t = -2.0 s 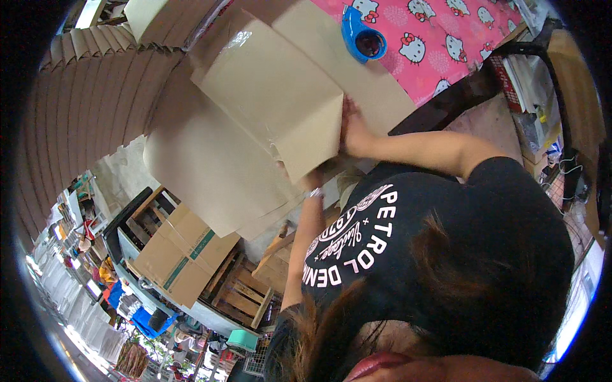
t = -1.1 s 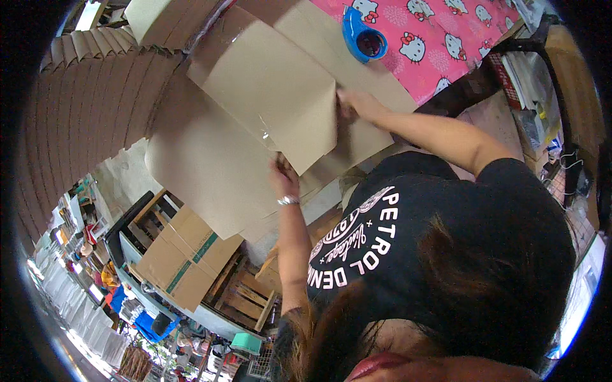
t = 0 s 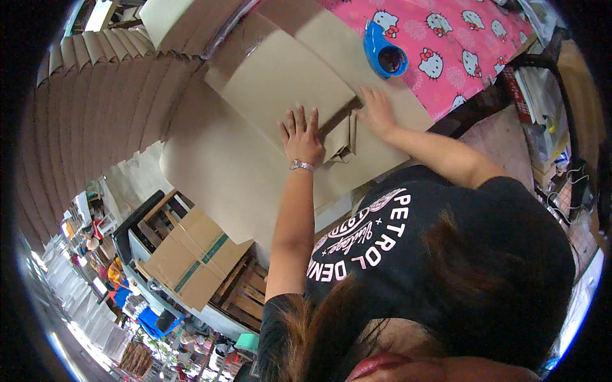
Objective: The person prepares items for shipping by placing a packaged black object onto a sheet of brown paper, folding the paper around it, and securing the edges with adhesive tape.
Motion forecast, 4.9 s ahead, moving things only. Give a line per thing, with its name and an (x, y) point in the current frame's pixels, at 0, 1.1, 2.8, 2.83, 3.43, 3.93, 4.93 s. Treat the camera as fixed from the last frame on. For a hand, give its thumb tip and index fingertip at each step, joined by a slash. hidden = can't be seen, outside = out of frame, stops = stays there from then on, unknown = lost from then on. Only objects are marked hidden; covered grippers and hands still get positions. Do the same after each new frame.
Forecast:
brown paper-wrapped parcel: (285, 88) (294, 106) (290, 97) (288, 98) (292, 96) (292, 98) outside
blue tape dispenser: (384, 53) (384, 53) (355, 71) (350, 73) (397, 37) stops
left hand: (315, 134)/(315, 109) (330, 153)/(322, 136) (323, 144)/(299, 131) (330, 139)/(310, 122) (302, 137)/(282, 145) (270, 147)/(283, 131) (168, 28)/(154, 33)
right hand: (355, 118)/(358, 92) (351, 156)/(330, 151) (357, 107)/(346, 99) (355, 109)/(345, 101) (359, 82)/(364, 68) (371, 35)/(356, 45) outside

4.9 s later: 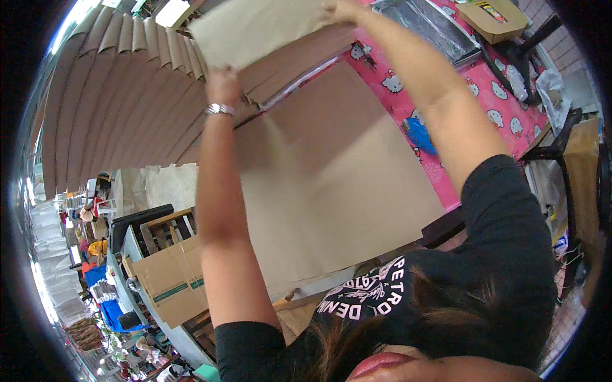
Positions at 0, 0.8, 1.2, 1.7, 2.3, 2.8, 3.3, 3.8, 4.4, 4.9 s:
brown paper-wrapped parcel: (268, 24) (253, 42) (253, 42) (253, 42) (253, 42) (253, 42) (253, 42) (253, 42) (253, 42) hidden
black item in plastic wrap: (430, 26) (423, 36) (433, 27) (462, 96) (321, 151) (291, 236) (277, 220) (293, 255) (302, 185) (300, 185)
brown paper sheet: (320, 177) (320, 177) (320, 177) (320, 177) (320, 177) (320, 177) (320, 177) (320, 177) (360, 165) (365, 164)
left hand: (246, 70)/(231, 67) (363, 166)/(325, 148) (365, 162)/(327, 142) (420, 77)/(426, 81) (287, 191)/(274, 168) (261, 267)/(230, 244) (258, 246)/(253, 236) (279, 245)/(280, 241) (281, 207)/(291, 221) (290, 203)/(292, 224)
right hand: (322, 11)/outside (441, 53)/(442, 63) (441, 50)/(441, 54) (468, 121)/(474, 116) (413, 161)/(424, 122) (337, 224)/(338, 188) (324, 225)/(320, 194) (336, 215)/(335, 202) (395, 174)/(407, 165) (362, 216)/(365, 210)

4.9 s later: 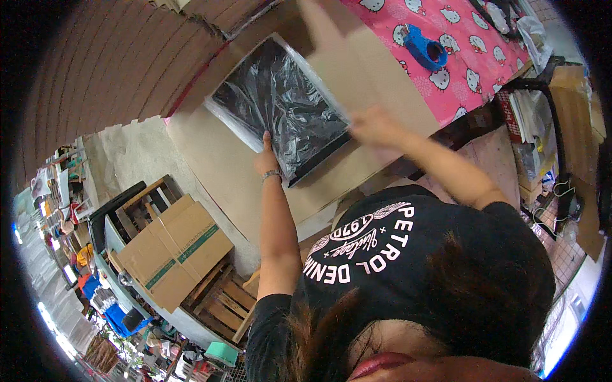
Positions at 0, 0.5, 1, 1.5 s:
black item in plastic wrap: (279, 107) (259, 121) (247, 120) (258, 129)
brown paper sheet: (349, 81) (318, 113) (311, 123) (310, 125)
left hand: (269, 129)/(272, 155) (270, 129)/(276, 152) (270, 133)/(271, 140) (237, 173)/(228, 184)
right hand: (356, 129)/(357, 124) (328, 86)/(323, 66) (316, 96)/(315, 73) (312, 102)/(317, 73)

